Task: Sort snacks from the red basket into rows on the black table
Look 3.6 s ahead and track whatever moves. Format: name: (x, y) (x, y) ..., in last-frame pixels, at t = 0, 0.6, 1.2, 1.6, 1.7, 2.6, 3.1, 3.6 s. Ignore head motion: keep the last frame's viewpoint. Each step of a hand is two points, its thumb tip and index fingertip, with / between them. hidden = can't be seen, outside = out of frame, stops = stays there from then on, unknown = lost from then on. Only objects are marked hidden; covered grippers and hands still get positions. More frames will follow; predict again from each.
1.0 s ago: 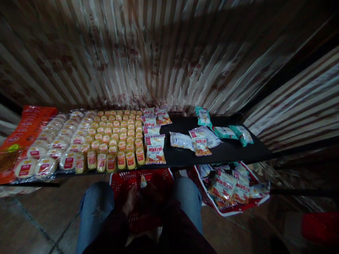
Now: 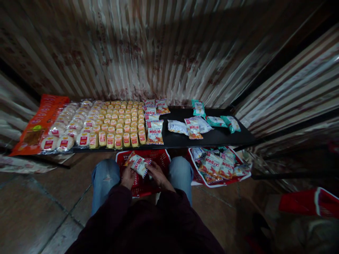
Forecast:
white snack packet with striped edges: (139, 164) (147, 170) (148, 175) (146, 170) (146, 171) (148, 172) (146, 172) (141, 173)
left hand: (134, 162)/(134, 161) (133, 165)/(133, 163) (142, 174)/(144, 172) (141, 170)/(141, 169) (141, 170)/(141, 169) (142, 175)/(142, 168) (144, 172)/(142, 168) (145, 172)/(141, 167)
right hand: (146, 165)/(147, 163) (154, 160)/(153, 161) (151, 155)/(150, 159) (155, 162)/(153, 158) (154, 165)/(151, 161) (152, 169)/(151, 164) (150, 169)/(148, 163) (148, 171)/(145, 167)

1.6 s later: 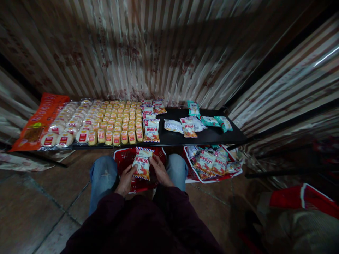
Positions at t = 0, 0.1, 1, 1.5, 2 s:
right hand: (151, 157)/(150, 154) (150, 160)/(148, 157) (149, 165)/(148, 161) (147, 164)/(145, 160) (145, 167)/(142, 163)

